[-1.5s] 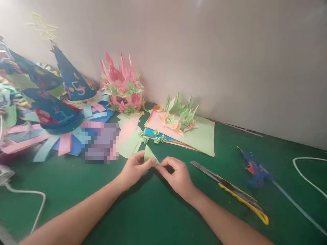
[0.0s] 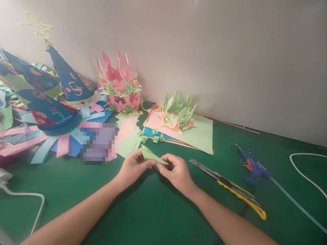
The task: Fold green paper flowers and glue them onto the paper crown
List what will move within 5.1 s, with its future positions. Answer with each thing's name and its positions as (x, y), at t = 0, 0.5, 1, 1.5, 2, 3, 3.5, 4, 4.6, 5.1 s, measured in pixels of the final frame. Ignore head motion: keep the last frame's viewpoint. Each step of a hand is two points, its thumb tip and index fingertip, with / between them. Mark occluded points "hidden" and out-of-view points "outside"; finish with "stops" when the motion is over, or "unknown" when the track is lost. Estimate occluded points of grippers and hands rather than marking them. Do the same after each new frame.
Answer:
folded light green paper: (152, 157) (151, 155) (150, 167) (151, 166) (153, 163) (153, 160) (150, 164) (151, 168) stops
left hand: (155, 161)/(153, 159) (155, 160)/(153, 150) (155, 158)/(154, 156) (155, 157)/(152, 159) (153, 156)/(155, 155) (154, 161)/(154, 154) (154, 157)/(152, 151) (155, 157)/(155, 158) (155, 156)/(155, 162) (155, 156)/(154, 162)
right hand: (159, 164)/(161, 168) (170, 153)/(171, 157) (162, 158)/(159, 156) (161, 160)/(160, 156) (163, 159)/(163, 157) (162, 160)/(160, 158) (162, 160)/(157, 162) (163, 159)/(158, 159) (162, 161)/(159, 161) (160, 162)/(156, 163)

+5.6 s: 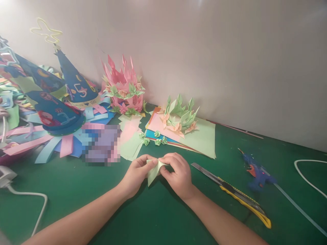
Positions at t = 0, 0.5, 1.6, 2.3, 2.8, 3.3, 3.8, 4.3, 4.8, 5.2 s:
folded light green paper: (154, 171) (153, 171) (151, 162) (154, 162) (151, 161) (149, 159) (149, 158) (155, 162) (154, 166) (154, 170)
left hand: (157, 159)/(156, 165) (156, 158)/(155, 164) (155, 157)/(148, 152) (159, 163)/(157, 158) (157, 162)/(155, 155) (156, 160)/(154, 152) (154, 159)/(154, 153) (157, 161)/(154, 149) (158, 162)/(156, 158) (158, 165)/(157, 162)
right hand: (165, 163)/(160, 163) (163, 164)/(158, 164) (161, 163)/(155, 161) (163, 161)/(158, 161) (162, 163)/(153, 158) (161, 163)/(151, 155) (163, 163)/(150, 155) (166, 157)/(159, 151) (160, 160)/(162, 163) (159, 163)/(163, 167)

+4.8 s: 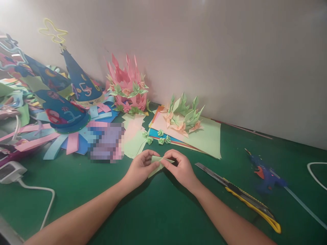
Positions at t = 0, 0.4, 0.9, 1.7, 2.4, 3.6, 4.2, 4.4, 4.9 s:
folded light green paper: (157, 165) (157, 169) (157, 166) (158, 162) (161, 164) (155, 158) stops
left hand: (161, 161)/(159, 158) (161, 164)/(160, 161) (161, 161)/(154, 166) (159, 159)/(156, 162) (161, 161)/(159, 160) (152, 151)/(150, 151) (153, 153)/(147, 151) (153, 152)/(144, 151) (153, 153)/(151, 152)
right hand: (163, 159)/(166, 163) (162, 162)/(167, 167) (167, 155)/(164, 160) (161, 164)/(167, 169) (165, 160)/(164, 163) (164, 161)/(162, 157) (164, 160)/(167, 160) (165, 160)/(166, 162) (163, 162)/(168, 164)

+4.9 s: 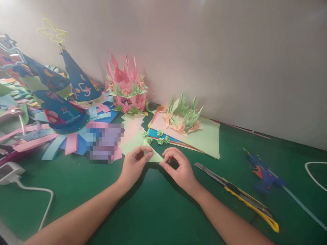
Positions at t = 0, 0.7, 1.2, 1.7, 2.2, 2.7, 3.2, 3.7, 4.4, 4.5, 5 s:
left hand: (152, 153)/(151, 152) (154, 155)/(154, 155) (155, 156)/(154, 155) (158, 161)/(157, 153) (158, 163)/(158, 154) (157, 163)/(159, 155) (158, 161)/(159, 155) (158, 162)/(159, 157) (157, 163)/(160, 159) (157, 163)/(160, 158) (158, 160)/(158, 155)

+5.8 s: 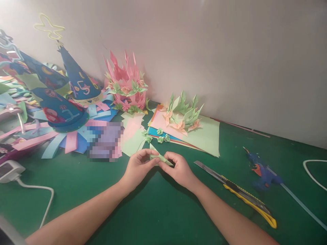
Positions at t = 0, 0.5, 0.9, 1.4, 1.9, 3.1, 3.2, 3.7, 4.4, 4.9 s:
folded light green paper: (160, 156) (158, 159) (158, 160) (158, 160) (159, 157) (160, 163) (160, 160) (156, 166) (156, 160) (154, 162)
left hand: (160, 158)/(157, 156) (161, 161)/(159, 159) (159, 158)/(155, 149) (156, 154)/(153, 148) (161, 160)/(156, 156) (161, 167)/(156, 155) (161, 164)/(157, 153) (158, 155)/(152, 165) (150, 147)/(166, 169) (158, 157)/(159, 160)
right hand: (160, 161)/(172, 167) (163, 158)/(166, 167) (163, 157)/(167, 168) (163, 158)/(166, 168) (163, 158)/(168, 167) (163, 161)/(166, 166) (162, 161)/(167, 165) (159, 164)/(164, 168) (166, 161)/(164, 164) (160, 168)/(158, 167)

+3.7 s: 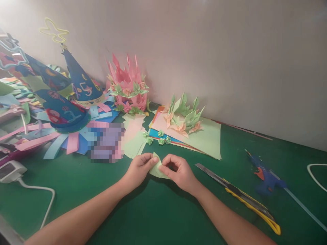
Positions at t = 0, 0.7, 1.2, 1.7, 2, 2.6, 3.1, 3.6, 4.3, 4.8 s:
folded light green paper: (157, 168) (157, 162) (155, 164) (158, 157) (160, 158) (159, 160) (158, 167) stops
left hand: (159, 157)/(153, 168) (151, 149)/(167, 172) (158, 159)/(160, 162) (156, 155)/(152, 155) (157, 157)/(158, 155) (160, 160)/(157, 159) (161, 161)/(162, 161) (160, 159)/(160, 162) (160, 159)/(160, 161) (160, 159)/(160, 160)
right hand: (160, 167)/(165, 170) (167, 164)/(164, 166) (161, 171)/(159, 170) (164, 162)/(161, 156) (166, 160)/(163, 154) (168, 159)/(164, 158) (167, 162)/(163, 162) (166, 163)/(162, 163) (167, 163)/(160, 162) (167, 160)/(160, 159)

